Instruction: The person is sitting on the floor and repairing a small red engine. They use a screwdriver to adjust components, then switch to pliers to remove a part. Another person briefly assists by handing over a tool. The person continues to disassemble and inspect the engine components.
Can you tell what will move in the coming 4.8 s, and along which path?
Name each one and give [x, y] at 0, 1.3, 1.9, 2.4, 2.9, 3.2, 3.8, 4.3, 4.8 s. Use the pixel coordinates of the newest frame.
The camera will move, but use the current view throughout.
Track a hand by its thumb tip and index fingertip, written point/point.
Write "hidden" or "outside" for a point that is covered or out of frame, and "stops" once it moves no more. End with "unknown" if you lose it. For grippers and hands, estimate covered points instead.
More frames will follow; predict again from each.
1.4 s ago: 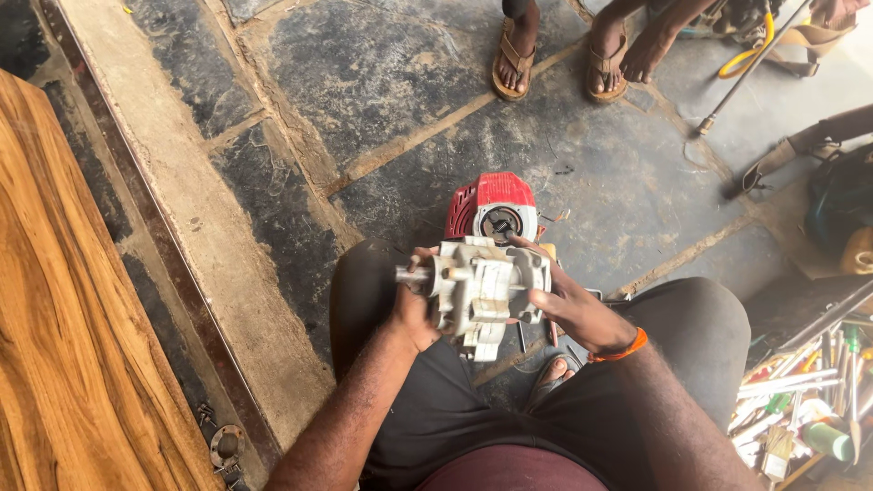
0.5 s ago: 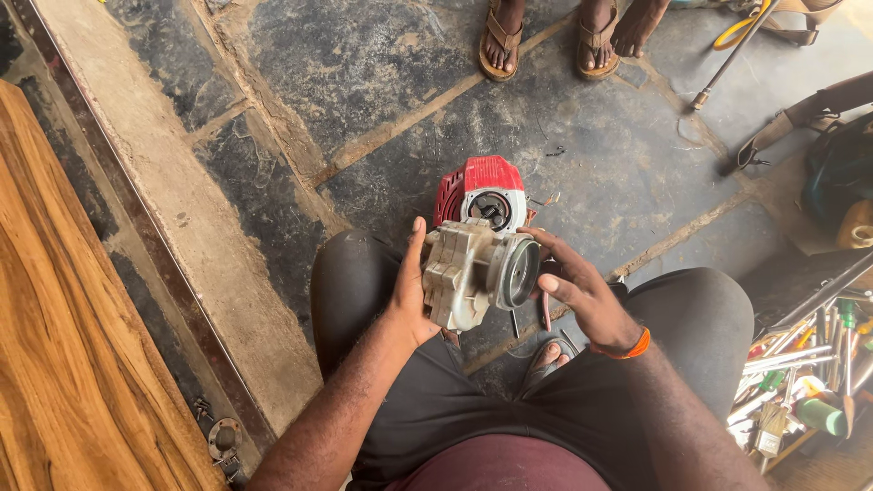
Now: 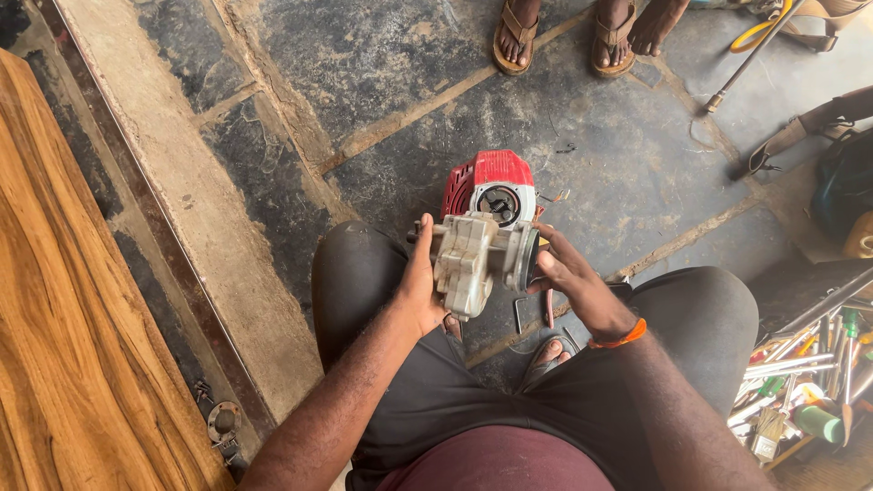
grey metal gearbox with round clutch drum: [475, 262] [423, 273] [398, 256] [407, 252] [410, 247] [416, 248] [415, 251] [421, 272] [472, 253]
left hand: [422, 217]/[477, 232] [367, 240]/[420, 240] [333, 243]/[385, 226] [342, 239]/[397, 223] [346, 233]/[397, 216] [348, 232]/[407, 220] [343, 228]/[405, 203] [330, 221]/[406, 210] [433, 203]/[452, 203]
right hand: [545, 253]/[531, 227] [525, 242]/[546, 221] [489, 218]/[520, 191] [507, 216]/[493, 189] [527, 198]/[560, 186] [553, 253]/[566, 234] [524, 247]/[538, 221] [530, 199]/[466, 205] [557, 227]/[489, 230]

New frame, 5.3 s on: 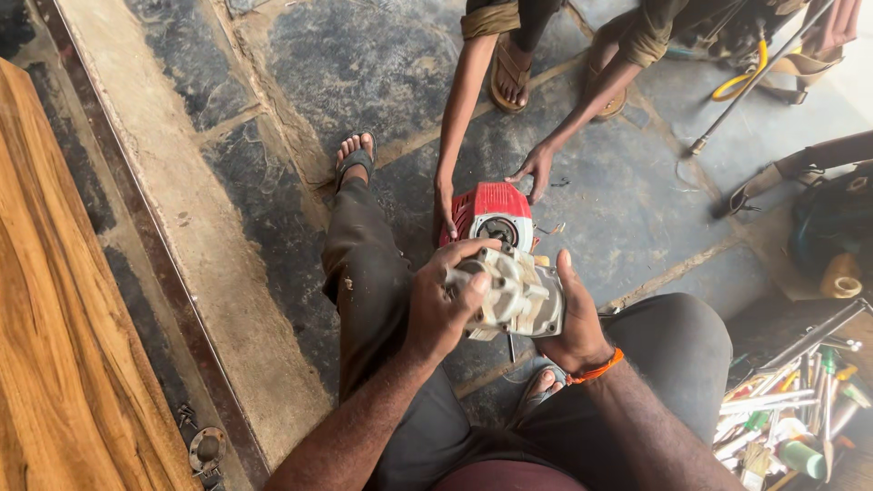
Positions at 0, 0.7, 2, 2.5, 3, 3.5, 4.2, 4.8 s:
grey metal gearbox with round clutch drum: [507, 291] [467, 290] [452, 298] [460, 307] [482, 301] [498, 301] [479, 308] [470, 315]
left hand: [484, 279]/[490, 245] [399, 250]/[429, 245] [391, 245]/[426, 248] [402, 246]/[441, 253] [409, 239]/[450, 253] [420, 235]/[454, 251] [416, 242]/[459, 258] [408, 243]/[451, 258]
right hand: [566, 255]/[516, 258] [554, 284]/[516, 255] [498, 369]/[521, 284] [518, 360]/[562, 272] [553, 308]/[544, 318] [583, 307]/[558, 323] [536, 381]/[576, 296] [528, 354]/[553, 300]

